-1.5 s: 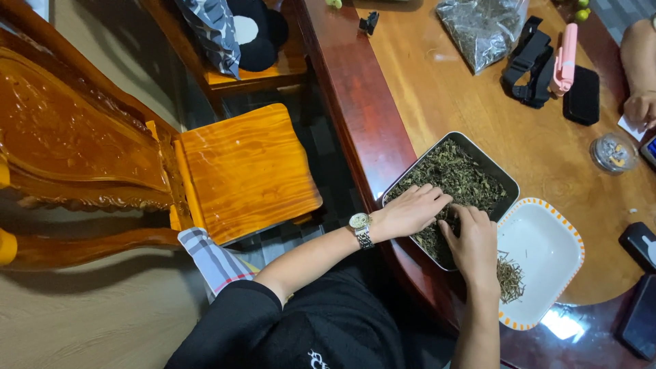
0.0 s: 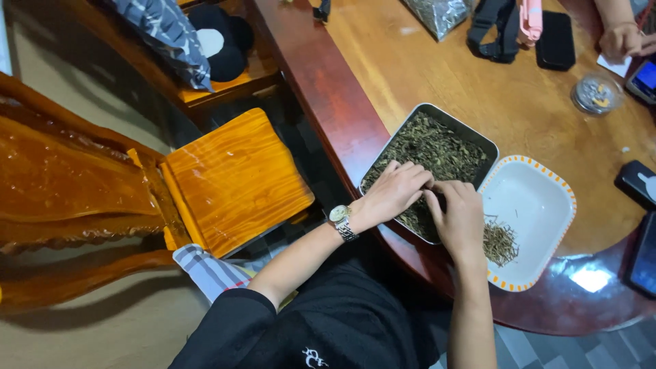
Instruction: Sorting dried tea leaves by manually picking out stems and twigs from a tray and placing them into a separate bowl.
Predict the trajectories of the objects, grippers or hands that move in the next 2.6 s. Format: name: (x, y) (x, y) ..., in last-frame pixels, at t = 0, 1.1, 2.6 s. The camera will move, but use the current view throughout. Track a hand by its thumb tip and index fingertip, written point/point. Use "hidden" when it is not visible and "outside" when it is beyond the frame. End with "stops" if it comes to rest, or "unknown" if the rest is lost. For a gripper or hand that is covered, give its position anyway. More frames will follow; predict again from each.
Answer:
small dried tea stem: (430, 187) (510, 233) hidden
left hand: (420, 195)/(427, 186) (409, 150)/(409, 152) (415, 181)/(413, 175)
right hand: (426, 192)/(430, 187) (512, 234)/(511, 239) (504, 234)/(503, 239)

